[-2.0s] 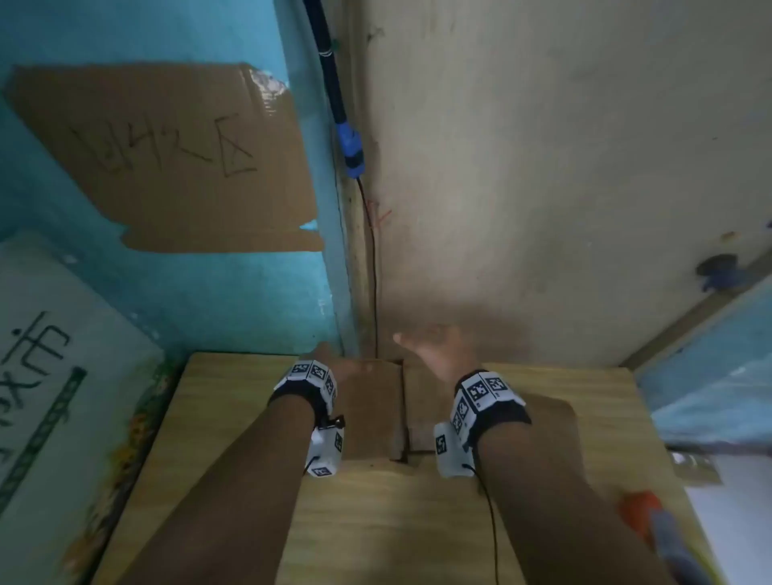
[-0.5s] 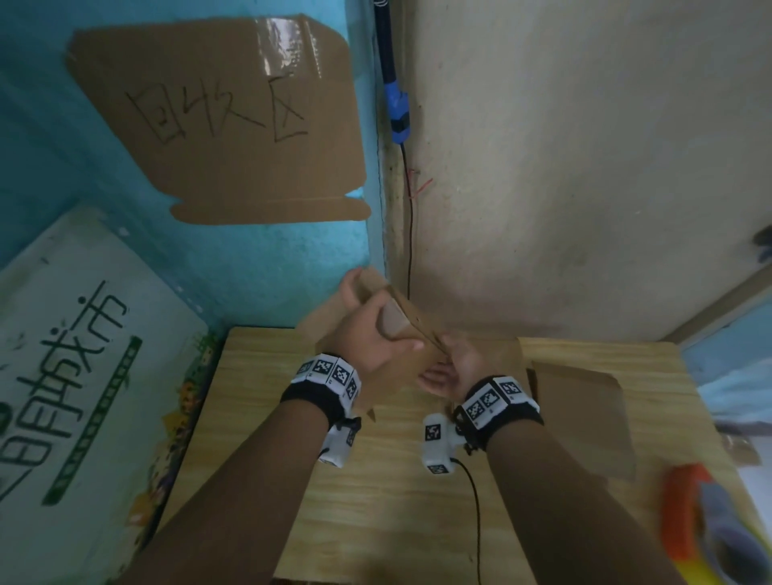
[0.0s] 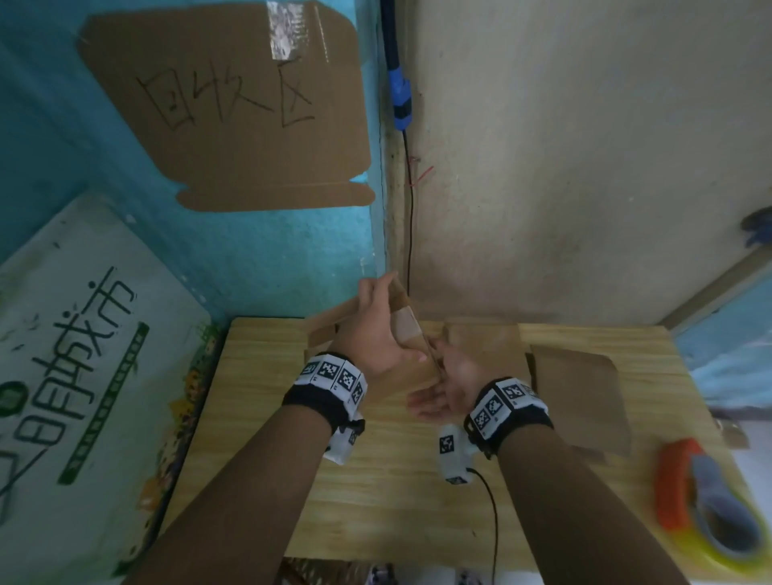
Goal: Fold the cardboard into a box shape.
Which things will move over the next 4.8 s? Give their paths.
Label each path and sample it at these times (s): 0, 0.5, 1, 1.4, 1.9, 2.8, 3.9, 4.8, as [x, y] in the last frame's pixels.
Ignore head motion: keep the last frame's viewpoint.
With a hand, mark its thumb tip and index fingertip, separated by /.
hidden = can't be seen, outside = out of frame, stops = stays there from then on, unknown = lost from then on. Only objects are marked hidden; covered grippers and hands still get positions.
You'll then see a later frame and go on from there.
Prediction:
narrow brown cardboard box: [372, 344] [401, 369] [434, 374] [448, 374] [426, 369] [486, 299] [561, 367] [536, 388]
wide brown cardboard box: [580, 402] [580, 402] [580, 402] [580, 402] [580, 402] [521, 394] [469, 398] [469, 398]
left hand: [426, 358]/[397, 274] [455, 398]/[442, 305] [502, 406]/[513, 338] [495, 414]/[521, 368] [486, 374]/[488, 358] [502, 343]/[516, 324] [607, 397]/[617, 398] [553, 409]/[570, 386]
right hand: [426, 340]/[418, 376] [455, 339]/[454, 374] [463, 348]/[446, 371] [478, 367]/[463, 372] [538, 347]/[510, 368] [529, 391]/[530, 373] [569, 420]/[595, 344] [563, 406]/[573, 362]

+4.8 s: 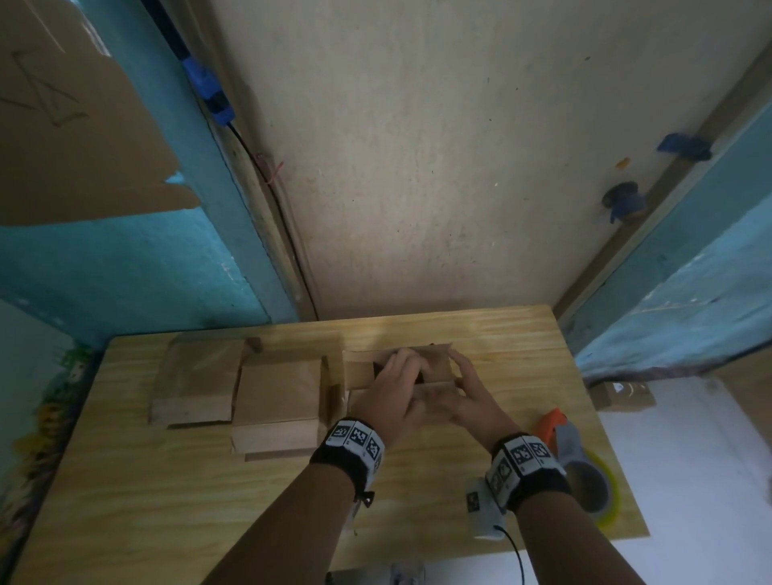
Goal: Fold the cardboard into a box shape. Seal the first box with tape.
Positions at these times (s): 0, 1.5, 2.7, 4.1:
narrow brown cardboard box: [401, 380] [403, 384] [398, 381] [414, 404]
orange tape dispenser with tape roll: [577, 467] [586, 465] [527, 416] [398, 366]
left hand: [413, 399]/[428, 375] [374, 388]/[381, 369] [377, 389]/[384, 373] [372, 387]/[366, 360]
right hand: [427, 394]/[439, 350] [516, 407]/[522, 422] [487, 413]/[524, 404] [409, 334]/[393, 330]

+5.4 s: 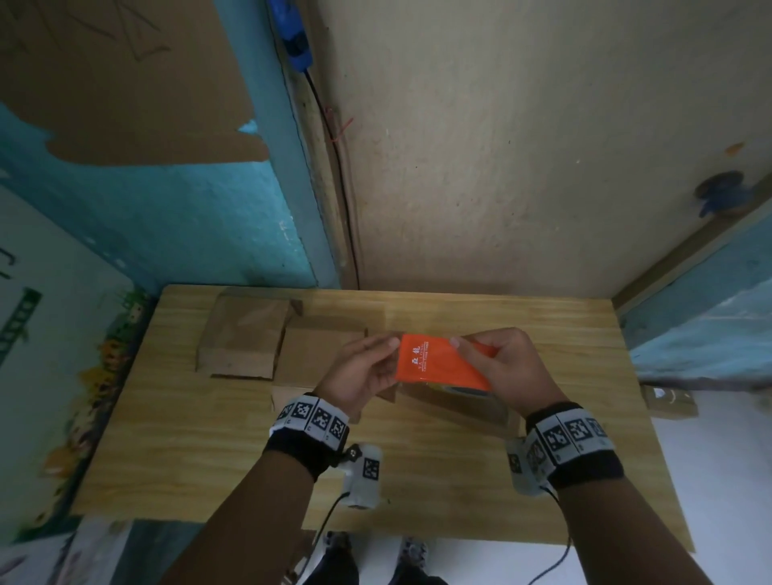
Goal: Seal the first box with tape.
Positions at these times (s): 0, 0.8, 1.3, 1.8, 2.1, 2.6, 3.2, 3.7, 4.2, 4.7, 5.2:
narrow brown cardboard box: [452, 402] [452, 402] [452, 402] [452, 402] [452, 402] [452, 402] [452, 402] [452, 402] [452, 402] [463, 394] [465, 391]
orange tape dispenser with tape roll: [446, 364] [456, 365] [455, 361] [451, 358] [452, 357] [447, 354] [457, 363] [474, 366] [458, 372] stops
left hand: [395, 345]/[403, 342] [414, 359]/[423, 360] [417, 357]/[420, 369] [409, 348]/[412, 361] [407, 335]/[414, 347] [391, 318]/[391, 333] [394, 345]/[396, 347] [396, 351]/[396, 352] [417, 374]/[419, 382] [436, 370]/[439, 379] [436, 418]/[438, 351]
right hand: [453, 336]/[451, 353] [468, 338]/[463, 356] [469, 337]/[466, 358] [465, 333]/[461, 352] [467, 329]/[468, 363] [461, 325]/[464, 358] [469, 337]/[472, 367] [487, 345]/[485, 365] [460, 351]/[466, 362] [458, 346]/[467, 365] [460, 346]/[472, 367]

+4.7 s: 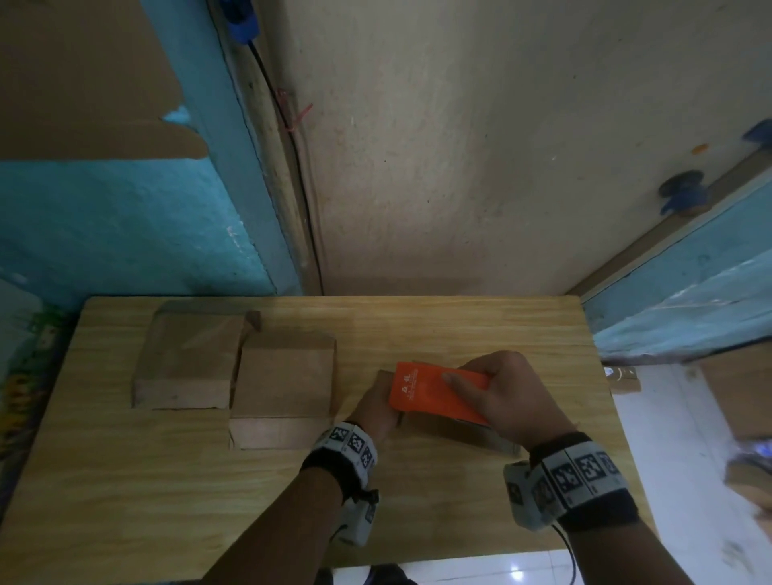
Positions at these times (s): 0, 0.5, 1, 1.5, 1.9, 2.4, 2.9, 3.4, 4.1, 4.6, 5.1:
narrow brown cardboard box: [452, 427] [454, 423] [449, 424] [427, 418] [396, 403] [400, 399] [413, 394] [394, 382] stops
brown cardboard box with taped flaps: [189, 358] [189, 358] [189, 358] [176, 348] [166, 341] [140, 345] [151, 340] stops
wide brown cardboard box: [283, 391] [283, 391] [283, 391] [265, 385] [249, 384] [228, 392] stops
orange tape dispenser with tape roll: [440, 393] [442, 392] [434, 393] [425, 399] [455, 398] [461, 397] [474, 385] [512, 399] [528, 380] [485, 387] [472, 382]
left hand: [415, 386]/[417, 395] [417, 439]/[416, 364] [414, 431]/[412, 370] [388, 438]/[386, 392] [362, 444]/[344, 423] [388, 433]/[377, 331] [396, 424]/[389, 336] [373, 413]/[372, 337] [368, 415]/[372, 339] [366, 415]/[371, 340] [363, 412]/[368, 334]
right hand: [442, 369]/[451, 386] [445, 368]/[457, 389] [436, 371]/[443, 382] [420, 378]/[443, 389] [445, 385]/[472, 398] [449, 384]/[476, 397] [468, 373]/[485, 385] [506, 390]/[509, 400] [524, 374]/[523, 369] [471, 378]/[494, 384] [453, 364]/[485, 371]

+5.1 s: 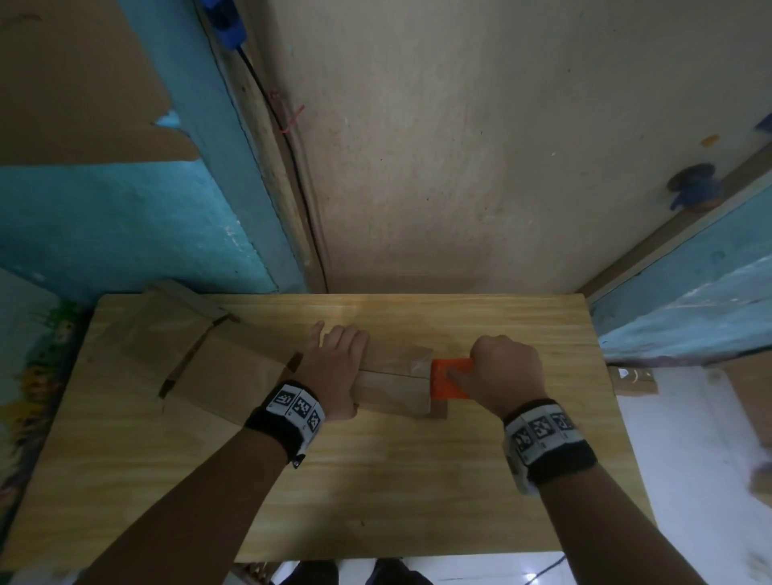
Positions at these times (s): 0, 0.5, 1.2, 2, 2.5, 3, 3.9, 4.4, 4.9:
narrow brown cardboard box: [381, 380] [378, 379] [387, 378] [401, 414] [393, 459] stops
orange tape dispenser with tape roll: [464, 380] [481, 397] [468, 412] [491, 359] [424, 372] [415, 386] [432, 388] [435, 388] [455, 388]
left hand: [358, 408]/[363, 332] [385, 412]/[360, 324] [419, 410]/[412, 323] [432, 420]/[384, 365] [420, 426]/[394, 386] [358, 352]/[384, 360] [385, 358]/[405, 371] [381, 370]/[388, 372] [342, 350]/[347, 349]
right hand: [446, 361]/[477, 369] [475, 386]/[494, 412] [451, 400]/[475, 407] [498, 326]/[501, 368] [426, 343]/[429, 369] [415, 369]/[419, 382] [434, 368]/[432, 381] [441, 371]/[439, 380] [457, 362]/[461, 383]

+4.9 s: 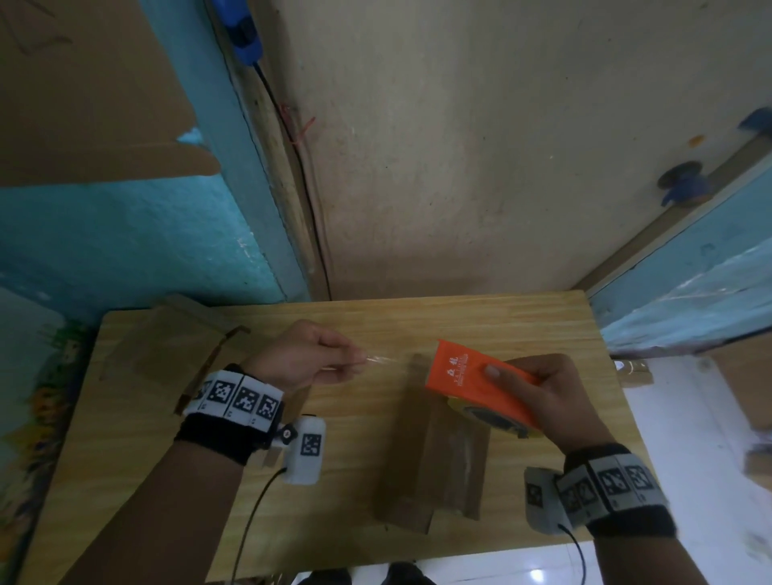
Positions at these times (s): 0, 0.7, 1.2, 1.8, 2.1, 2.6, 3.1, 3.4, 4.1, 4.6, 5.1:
narrow brown cardboard box: [446, 456] [446, 456] [446, 456] [421, 455] [425, 464] [439, 479] [448, 455] [443, 446] [437, 444] [429, 444] [422, 438]
orange tape dispenser with tape roll: [480, 386] [462, 384] [424, 383] [424, 384] [425, 385] [427, 385] [478, 398] [525, 418] [543, 438] [497, 419] [488, 415]
left hand: [364, 355]/[368, 354] [377, 375]/[376, 374] [389, 404]/[389, 409] [404, 403]/[412, 405] [409, 433]/[418, 417] [451, 445]/[437, 410] [451, 435]/[394, 372] [436, 426]/[414, 389] stops
right hand: [482, 361]/[485, 382] [470, 366]/[470, 381] [419, 360]/[436, 378] [417, 359]/[434, 373] [421, 358]/[441, 380] [421, 359]/[442, 381] [476, 373]/[499, 403] [529, 400]/[533, 403] [526, 422]/[542, 445] [474, 416]/[512, 415] [457, 410]/[500, 404]

